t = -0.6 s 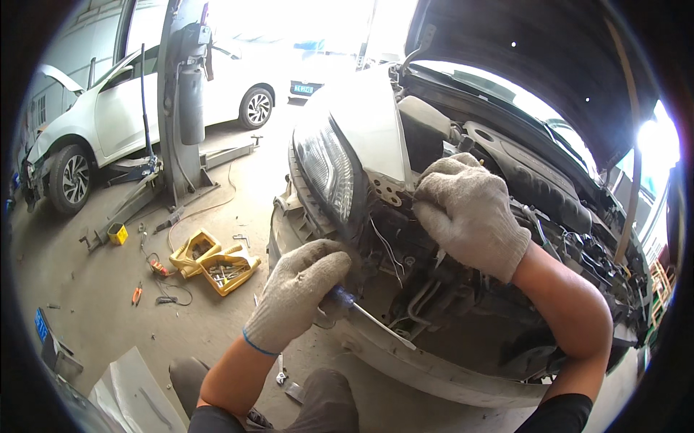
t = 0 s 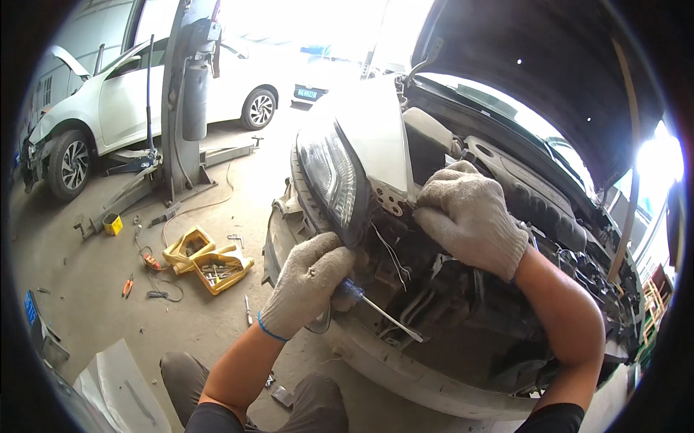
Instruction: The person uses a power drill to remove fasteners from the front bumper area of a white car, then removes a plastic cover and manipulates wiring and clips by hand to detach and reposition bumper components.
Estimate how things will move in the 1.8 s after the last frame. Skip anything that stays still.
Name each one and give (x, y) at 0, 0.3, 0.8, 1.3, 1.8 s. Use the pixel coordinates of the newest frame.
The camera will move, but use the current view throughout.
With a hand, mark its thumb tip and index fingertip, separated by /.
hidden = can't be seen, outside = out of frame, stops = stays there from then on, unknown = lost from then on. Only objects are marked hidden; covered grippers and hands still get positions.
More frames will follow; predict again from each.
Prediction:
blue-handled screwdriver: (367, 301) (366, 305) (374, 305) (390, 335) (421, 277)
left hand: (349, 250)/(359, 259) (350, 255)/(359, 258) (358, 258)/(358, 265) (381, 270)/(394, 263) (395, 241)/(418, 247)
right hand: (427, 213)/(424, 205) (430, 208)/(428, 202) (428, 223)/(427, 209) (421, 197)/(432, 189) (438, 198)/(450, 193)

